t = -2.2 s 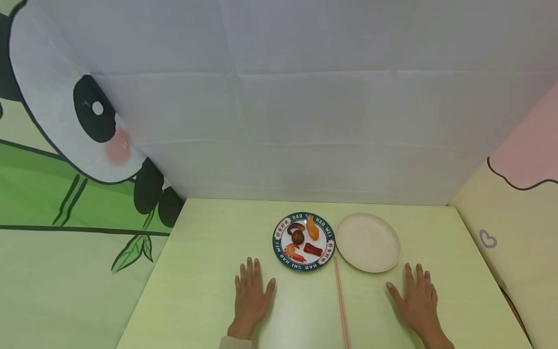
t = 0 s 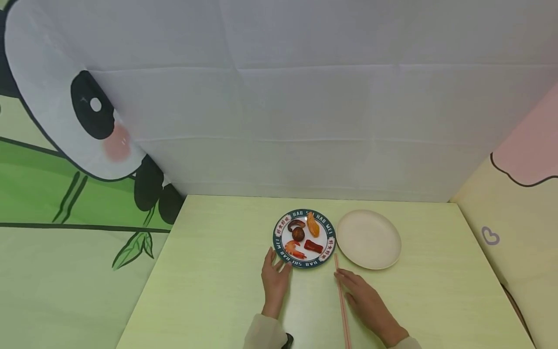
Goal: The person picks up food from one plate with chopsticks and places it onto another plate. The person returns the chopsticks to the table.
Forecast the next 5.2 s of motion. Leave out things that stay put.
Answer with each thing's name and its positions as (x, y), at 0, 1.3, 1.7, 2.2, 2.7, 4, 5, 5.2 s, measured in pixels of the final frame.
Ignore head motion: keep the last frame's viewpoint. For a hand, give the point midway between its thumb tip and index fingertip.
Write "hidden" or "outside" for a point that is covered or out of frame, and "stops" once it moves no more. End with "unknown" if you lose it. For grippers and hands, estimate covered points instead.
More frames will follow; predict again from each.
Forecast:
pair of pink chopsticks: (342, 301) (342, 301) (342, 300) (342, 301) (343, 301) (332, 307) (335, 276) (338, 273)
right hand: (332, 283) (329, 289) (329, 289) (328, 290) (331, 290) (325, 295) (330, 283) (333, 280)

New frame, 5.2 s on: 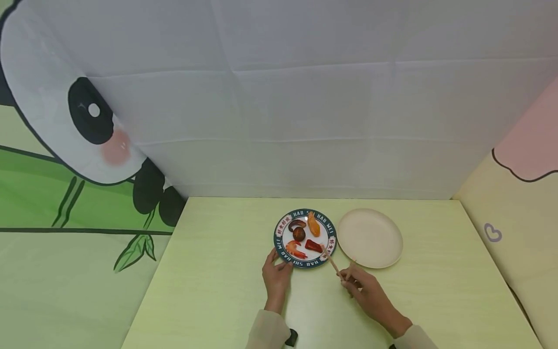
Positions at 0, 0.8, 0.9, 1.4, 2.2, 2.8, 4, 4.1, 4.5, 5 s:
pair of pink chopsticks: (338, 273) (368, 283) (369, 283) (372, 283) (374, 281) (370, 280) (356, 274) (354, 273) (348, 270) (342, 264)
right hand: (333, 280) (339, 278) (339, 278) (337, 274) (341, 268) (336, 266) (323, 260) (321, 259) (317, 256) (312, 252)

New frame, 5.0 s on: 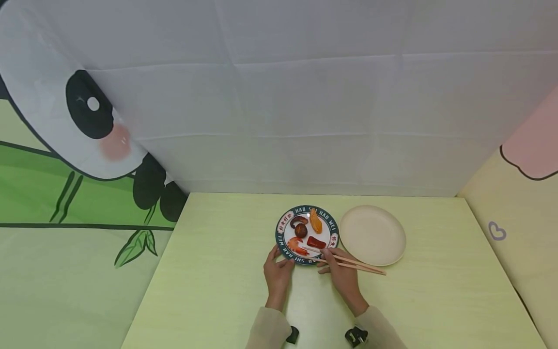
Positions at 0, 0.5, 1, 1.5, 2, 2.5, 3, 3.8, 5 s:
pair of pink chopsticks: (344, 262) (340, 257) (335, 256) (332, 256) (328, 253) (335, 254) (342, 255) (347, 257) (355, 257)
orange toy shrimp: (296, 247) (296, 247) (296, 247) (296, 247) (296, 247) (297, 246) (299, 246) (303, 244) (312, 240)
right hand: (315, 249) (311, 247) (308, 246) (306, 245) (304, 243) (310, 244) (318, 243) (323, 245) (333, 243)

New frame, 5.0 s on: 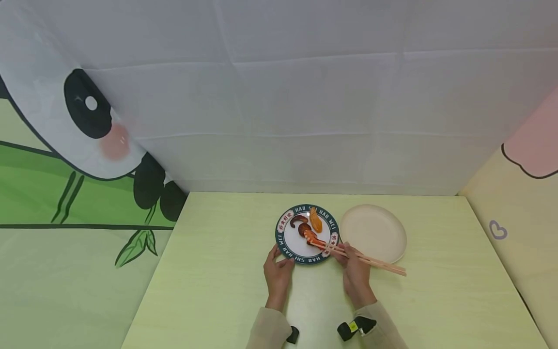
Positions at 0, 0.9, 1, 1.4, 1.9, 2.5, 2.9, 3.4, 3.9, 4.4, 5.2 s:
pair of pink chopsticks: (356, 256) (366, 256) (368, 256) (375, 257) (384, 257) (395, 258) (400, 259) (407, 260) (411, 260) (415, 260) (421, 259)
orange toy shrimp: (312, 239) (324, 236) (326, 235) (332, 233) (341, 231) (351, 230) (356, 229) (363, 229) (367, 229) (372, 228) (378, 226)
right hand: (333, 242) (346, 239) (348, 239) (354, 239) (362, 239) (372, 239) (378, 239) (384, 239) (388, 240) (393, 239) (399, 238)

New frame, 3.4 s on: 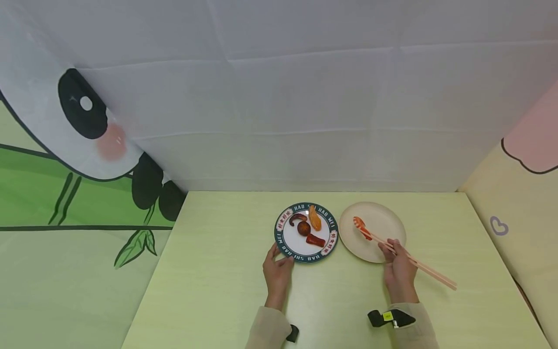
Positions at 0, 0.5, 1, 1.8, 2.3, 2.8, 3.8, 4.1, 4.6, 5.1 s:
pair of pink chopsticks: (406, 258) (411, 258) (414, 258) (420, 256) (425, 257) (428, 256) (429, 254) stops
orange toy shrimp: (362, 227) (367, 227) (371, 226) (378, 224) (382, 225) stops
right hand: (383, 237) (388, 238) (393, 237) (399, 235) (403, 235) (406, 235) (406, 233) stops

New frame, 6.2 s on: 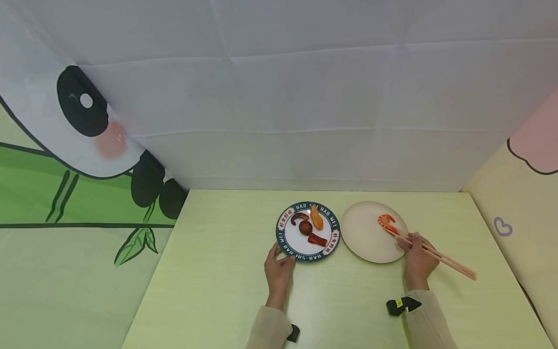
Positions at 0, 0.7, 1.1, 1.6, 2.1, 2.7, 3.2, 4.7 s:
pair of pink chopsticks: (430, 252) (431, 254) (433, 256) (429, 256) (421, 257) (413, 258) (407, 260) (389, 261)
right hand: (404, 231) (405, 232) (407, 232) (402, 231) (393, 233) (384, 235) (377, 237) (357, 241)

